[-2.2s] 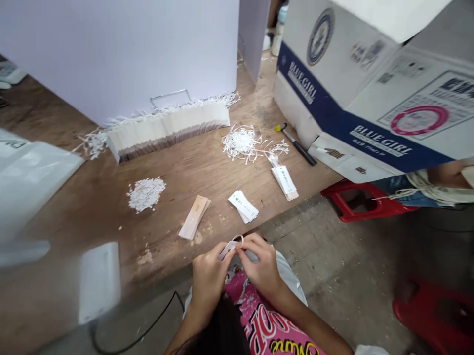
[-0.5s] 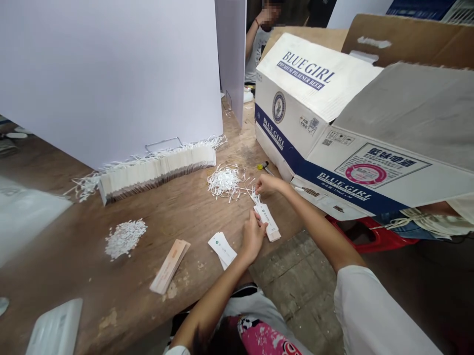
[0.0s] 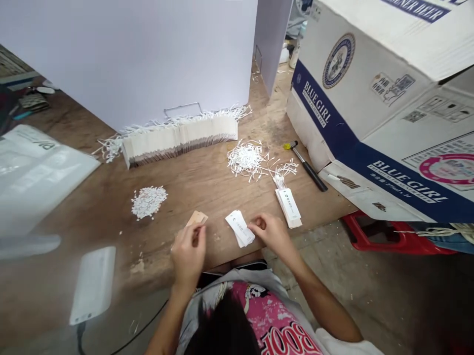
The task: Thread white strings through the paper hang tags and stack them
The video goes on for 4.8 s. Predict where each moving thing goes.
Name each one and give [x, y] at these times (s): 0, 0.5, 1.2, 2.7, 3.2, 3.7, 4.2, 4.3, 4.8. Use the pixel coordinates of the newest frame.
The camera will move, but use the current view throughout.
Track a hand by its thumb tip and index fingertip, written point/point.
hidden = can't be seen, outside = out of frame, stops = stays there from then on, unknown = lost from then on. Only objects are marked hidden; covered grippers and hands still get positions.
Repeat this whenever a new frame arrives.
white paper hang tag: [241, 228] [243, 228] [243, 236] [188, 258] [183, 230] [183, 255] [165, 279] [164, 281] [177, 274]
tan paper hang tag: [197, 220] [191, 232] [189, 235] [195, 279] hidden hidden hidden hidden hidden
white tag string: hidden hidden hidden [247, 163] [228, 207] [220, 257] [226, 278] [231, 276] [251, 264]
left hand: [205, 228]/[205, 226] [179, 234]/[181, 234] [175, 238]/[178, 239] [191, 245]/[189, 239] [206, 235]/[209, 221] [215, 262]/[217, 260] [202, 286]/[206, 287] [202, 288]/[205, 289] [210, 286]/[213, 286]
right hand: [254, 221]/[255, 219] [248, 231]/[256, 235] [247, 242]/[252, 241] [246, 165]/[244, 164] [229, 205]/[233, 200] [224, 259]/[219, 256] [245, 269]/[241, 272] [248, 270]/[248, 267] [280, 257]/[279, 240]

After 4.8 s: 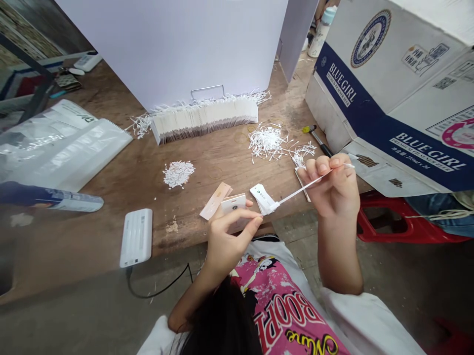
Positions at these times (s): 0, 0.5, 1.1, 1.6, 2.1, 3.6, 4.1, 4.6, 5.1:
white paper hang tag: [233, 205] [227, 204] [238, 204] [255, 215] hidden [249, 232] [250, 228] [267, 225] [296, 216]
white tag string: [300, 191] [306, 257] [258, 220] [257, 229] [261, 227] [260, 215] [260, 221] [279, 224] [317, 214]
left hand: [258, 217]/[259, 218] [251, 213]/[253, 212] [254, 218]/[252, 201] [252, 220]/[259, 212] [256, 226]/[267, 224] [263, 228]/[258, 219] [267, 235]/[257, 219] [285, 230]/[274, 220] [315, 221]/[306, 214]
right hand: [336, 167]/[324, 172] outside/[426, 351] [261, 219]/[261, 224] [260, 213]/[260, 221] [263, 225]/[261, 220] [263, 226]/[265, 225] [261, 230]/[263, 231] [274, 237]/[279, 234] [325, 218]/[322, 217]

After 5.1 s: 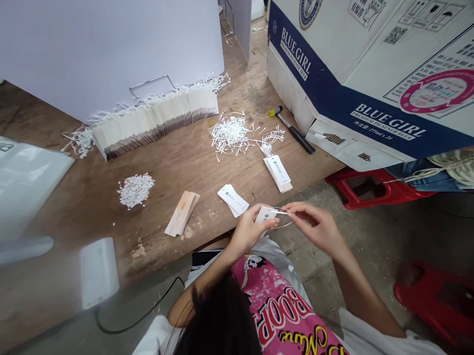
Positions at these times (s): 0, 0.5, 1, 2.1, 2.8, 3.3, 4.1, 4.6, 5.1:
white paper hang tag: [265, 216] [284, 182] [276, 173] stops
white tag string: [282, 213] [282, 154] [265, 148] hidden hidden hidden hidden hidden hidden
white paper hang tag: [233, 200] [233, 200] [233, 200] [237, 203] [195, 223] [186, 227] [186, 231] [177, 207] [190, 204]
tan paper hang tag: [182, 214] [182, 214] [182, 214] [181, 214] [199, 248] [190, 250] [189, 257] hidden hidden
white tag string: hidden hidden hidden hidden hidden hidden [227, 141] [208, 162] [208, 223]
left hand: [280, 221]/[274, 212] [292, 194]/[292, 200] [298, 194]/[301, 211] [170, 220]/[169, 219] [187, 222]/[184, 216] [176, 226]/[172, 220] [176, 230]/[169, 219] [184, 218]/[184, 204] [204, 221]/[207, 221]
right hand: [290, 216]/[287, 215] [281, 149]/[285, 149] [267, 142]/[265, 142] [252, 221]/[239, 221] [207, 223]/[198, 220] [226, 148]/[224, 150] [228, 140]/[228, 144] [205, 160]/[226, 173] [205, 222]/[221, 229]

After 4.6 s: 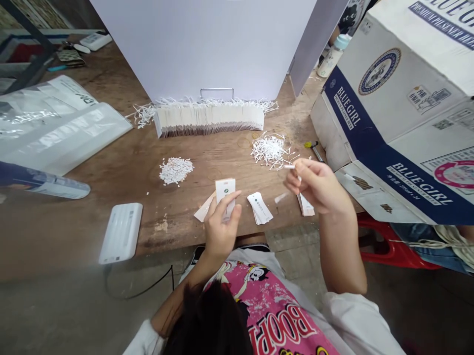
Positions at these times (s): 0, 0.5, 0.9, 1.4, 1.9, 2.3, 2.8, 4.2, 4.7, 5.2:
white paper hang tag: [226, 195] [241, 196] [229, 213] [225, 197] [232, 202] [242, 214] hidden [255, 232] [253, 235] [258, 233]
white tag string: [290, 167] [266, 215] [269, 224] [279, 214] [282, 214] [291, 215] [266, 230] [278, 233] [286, 229] [276, 242]
left hand: [239, 206]/[240, 194] [259, 213]/[260, 214] [250, 218]/[255, 218] [247, 211]/[248, 210] [249, 216]/[250, 218] [249, 223]/[245, 207] [258, 238]/[268, 228] [265, 233]/[262, 233] [254, 238]/[253, 226] [242, 235]/[245, 238]
right hand: [293, 164]/[299, 179] [274, 212]/[277, 223] [276, 226]/[275, 227] [311, 212]/[314, 215] [323, 210]/[315, 204] [339, 221]/[332, 217] [270, 227]/[272, 239] [271, 249]/[273, 248] [305, 238]/[305, 223] [314, 257]/[313, 251]

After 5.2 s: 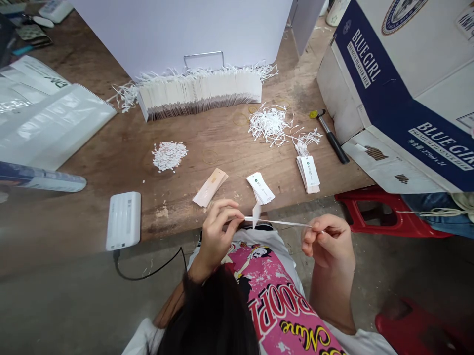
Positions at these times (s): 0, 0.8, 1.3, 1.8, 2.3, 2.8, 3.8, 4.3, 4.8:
white paper hang tag: [256, 214] [252, 231] [262, 237] [260, 234] [259, 236] [259, 238] [296, 226] [318, 185] [306, 172]
white tag string: [276, 222] [283, 236] [268, 247] [265, 242] [265, 239] [261, 243] [290, 197] [315, 150] [302, 144]
left hand: [239, 217]/[243, 219] [247, 231]/[254, 235] [254, 247]/[264, 249] [253, 247]/[263, 248] [253, 246]/[265, 246] [254, 244]/[262, 245] [284, 187]/[283, 187] [312, 140]/[312, 143] [304, 132]/[305, 134]
right hand: [317, 236]/[316, 229] [331, 239]/[330, 236] [272, 256]/[276, 236] [269, 244]/[278, 231] [270, 241]/[280, 234] [266, 250]/[269, 236] [299, 225]/[290, 216] [325, 186]/[324, 179] [315, 169]/[316, 167]

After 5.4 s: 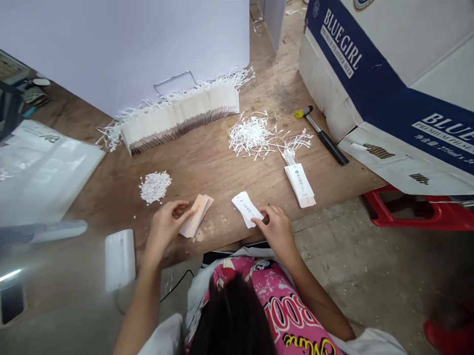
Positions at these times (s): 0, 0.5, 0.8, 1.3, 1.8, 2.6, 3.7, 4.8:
white paper hang tag: [248, 209] [249, 213] [216, 229] [195, 231] [194, 234] [171, 214] [169, 229] [214, 233]
tan paper hang tag: [196, 216] [192, 217] [210, 258] [198, 254] [196, 257] [164, 189] [165, 209] hidden
white tag string: hidden hidden hidden [234, 142] [234, 121] [198, 232] [236, 263] [212, 243]
left hand: [193, 208]/[189, 204] [189, 220]/[186, 218] [211, 232]/[214, 219] [189, 234]/[194, 221] [187, 234]/[188, 217] [197, 236]/[201, 221] [193, 246]/[196, 246] [210, 240]/[208, 221]
right hand: [254, 217]/[257, 212] [254, 222]/[259, 222] [217, 245]/[225, 243] [234, 145]/[232, 147] [236, 117]/[235, 119] [201, 240]/[202, 238] [258, 275]/[245, 292] [212, 250]/[217, 250]

